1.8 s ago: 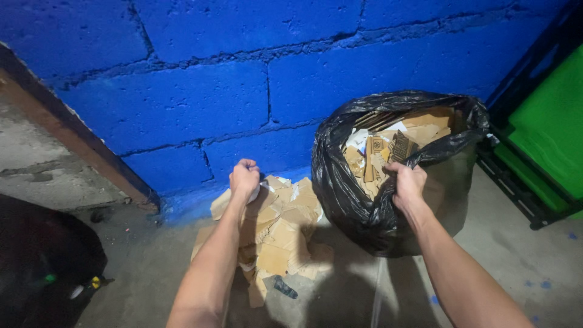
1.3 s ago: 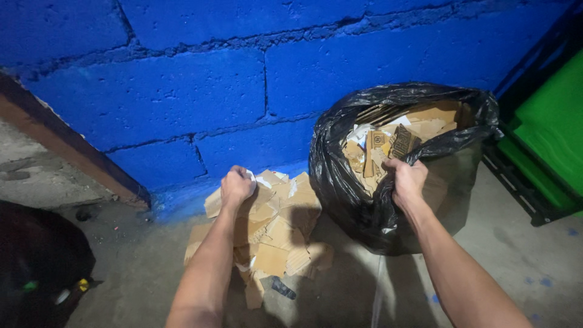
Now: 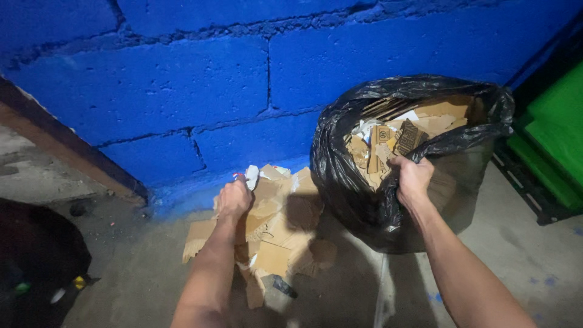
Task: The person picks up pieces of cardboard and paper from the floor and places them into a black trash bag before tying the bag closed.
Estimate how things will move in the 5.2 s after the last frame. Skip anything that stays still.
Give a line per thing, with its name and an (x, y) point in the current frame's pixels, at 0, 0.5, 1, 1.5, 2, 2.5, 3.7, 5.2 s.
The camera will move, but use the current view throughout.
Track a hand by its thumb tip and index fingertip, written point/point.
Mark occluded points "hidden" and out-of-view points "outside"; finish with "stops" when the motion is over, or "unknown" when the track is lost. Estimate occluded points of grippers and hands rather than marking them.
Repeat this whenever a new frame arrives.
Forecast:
crumpled white paper: (251, 176) (257, 171) (272, 145) (322, 112) (399, 82) (444, 138) stops
left hand: (245, 189)/(243, 185) (250, 179)/(247, 171) (267, 153)/(262, 144) (320, 121)/(312, 113) (406, 95)/(392, 83) (386, 120)/(378, 108) (278, 154)/(279, 153) (280, 206)/(274, 189)
right hand: (393, 159)/(397, 153) (400, 159)/(403, 151) (415, 154)/(419, 151) (432, 152)/(437, 147) (451, 154)/(456, 148) (473, 155)/(475, 150) (424, 156)/(423, 155) (404, 160)/(408, 162)

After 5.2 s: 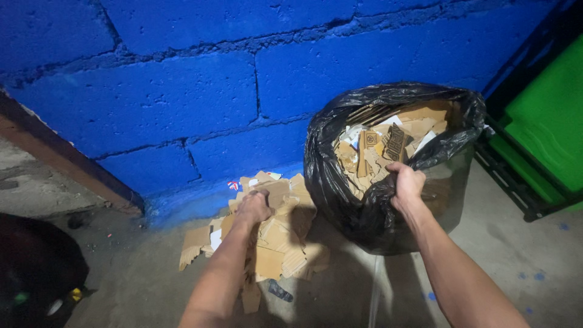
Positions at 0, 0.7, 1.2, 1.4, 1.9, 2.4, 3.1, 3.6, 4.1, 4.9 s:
cardboard piece with printed handling symbols: (273, 192) (271, 192) (268, 180) (271, 167) (284, 132) (303, 98) (417, 148) stops
left hand: (273, 213)/(267, 196) (270, 213)/(263, 204) (260, 190)/(255, 184) (261, 179)/(256, 174) (270, 145)/(265, 140) (292, 130)/(284, 111) (323, 145)/(324, 137) (275, 164)/(276, 163) (264, 181)/(265, 182) (268, 212)/(263, 194)
right hand: (391, 164)/(394, 166) (390, 165)/(393, 167) (389, 165)/(392, 166) (389, 164)/(393, 166) (397, 165)/(397, 164) (415, 164)/(418, 161) (430, 161)/(434, 159) (404, 162)/(405, 161) (390, 169)/(408, 163) (386, 169)/(394, 165)

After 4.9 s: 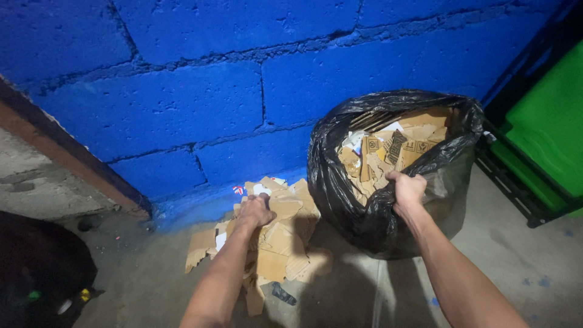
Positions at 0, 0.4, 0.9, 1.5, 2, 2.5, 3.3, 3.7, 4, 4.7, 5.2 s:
cardboard piece printed DRAW: (282, 209) (281, 210) (272, 194) (270, 154) (330, 119) (438, 177) stops
large plain cardboard piece: hidden hidden hidden hidden hidden (254, 235) (254, 235) (254, 235) (254, 235) (254, 235) (260, 217)
left hand: (272, 216)/(267, 198) (273, 230)/(266, 206) (262, 211)/(261, 204) (262, 173)/(257, 166) (319, 138)/(310, 133) (347, 155)/(346, 142) (281, 179)/(279, 173) (267, 192)/(267, 189) (266, 196)/(263, 191) (259, 210)/(254, 201) (268, 230)/(255, 208)
right hand: (388, 173)/(396, 169) (388, 173)/(394, 168) (388, 172)/(396, 167) (402, 169)/(409, 163) (435, 162)/(438, 157) (439, 166)/(439, 165) (406, 164)/(406, 163) (395, 170)/(396, 169) (389, 174)/(391, 171) (387, 174)/(393, 172) (383, 176)/(388, 173)

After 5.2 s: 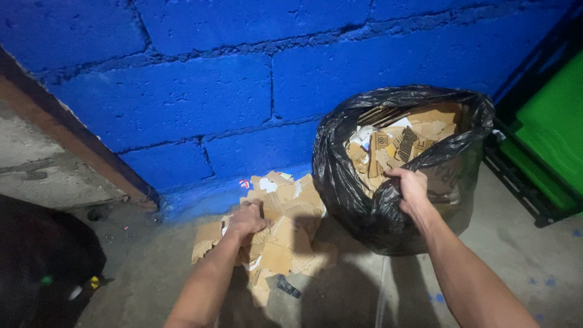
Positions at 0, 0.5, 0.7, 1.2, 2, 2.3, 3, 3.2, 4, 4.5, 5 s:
large plain cardboard piece: (265, 210) (266, 206) (266, 200) (275, 171) (355, 100) (406, 99) (431, 146) stops
left hand: (272, 224)/(260, 201) (271, 225)/(259, 212) (265, 216)/(260, 209) (267, 174)/(260, 169) (330, 122)/(326, 112) (379, 126)/(374, 116) (326, 155)/(324, 147) (313, 161)/(310, 154) (286, 199)/(285, 183) (271, 236)/(273, 213) (262, 272)/(265, 242)
right hand: (389, 172)/(393, 169) (387, 171)/(390, 168) (388, 171)/(392, 167) (407, 163)/(414, 161) (441, 166)/(443, 155) (450, 170)/(450, 155) (437, 168)/(453, 157) (429, 167)/(460, 160) (346, 191)/(363, 157) (309, 236)/(310, 202) (296, 272)/(285, 228)

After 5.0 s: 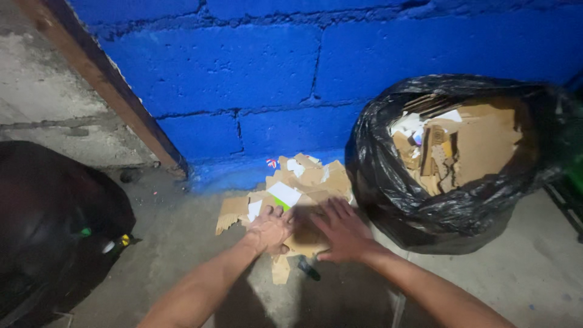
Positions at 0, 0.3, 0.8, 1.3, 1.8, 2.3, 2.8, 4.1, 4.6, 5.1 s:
pile of torn cardboard scraps: (297, 210) (299, 207) (295, 193) stops
small pointed cardboard scrap: (281, 270) (281, 270) (281, 270) (281, 270) (270, 275) (287, 253) (326, 191) hidden hidden hidden
small torn cardboard scrap: (345, 245) (345, 245) (345, 245) (333, 253) (337, 257) (334, 235) (346, 198) (478, 130) stops
left hand: (283, 253)/(288, 225) (283, 254)/(313, 237) (291, 223)/(313, 209) (297, 218)/(315, 204) (274, 258)/(278, 261) (289, 236)/(293, 231) (314, 185)/(320, 181) (414, 118)/(410, 116) (315, 129)/(311, 129) (292, 155)/(289, 154)
right hand: (318, 258)/(311, 212) (322, 260)/(312, 238) (333, 223)/(316, 207) (327, 254)/(330, 223) (338, 257)/(352, 226) (341, 236)/(341, 222) (350, 194)/(351, 183) (553, 143)/(536, 140) (491, 148)/(493, 143) (480, 144)/(475, 144)

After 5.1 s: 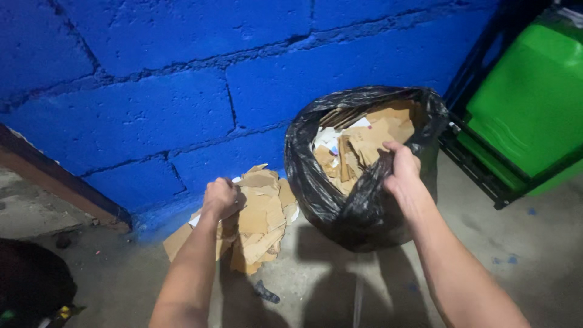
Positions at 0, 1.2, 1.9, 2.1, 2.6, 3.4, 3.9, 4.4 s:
jagged light cardboard piece: hidden (231, 216) (245, 195) (258, 178) (346, 130) (429, 137) stops
narrow cardboard strip with round logo: (345, 157) (345, 157) (345, 157) (345, 157) (360, 154) (381, 151) (370, 144) (361, 156)
left hand: (235, 185)/(233, 185) (233, 210)/(234, 206) (245, 181)/(244, 185) (253, 163)/(251, 169) (313, 121)/(319, 125) (389, 164)/(381, 139) (367, 155)/(363, 130) (360, 158)/(344, 152)
right hand: (387, 143)/(385, 143) (375, 159)/(375, 157) (391, 159)/(393, 155) (399, 158)/(401, 154) (424, 149)/(423, 147) (420, 144)/(420, 144) (427, 140)/(429, 141) (427, 139)/(422, 138)

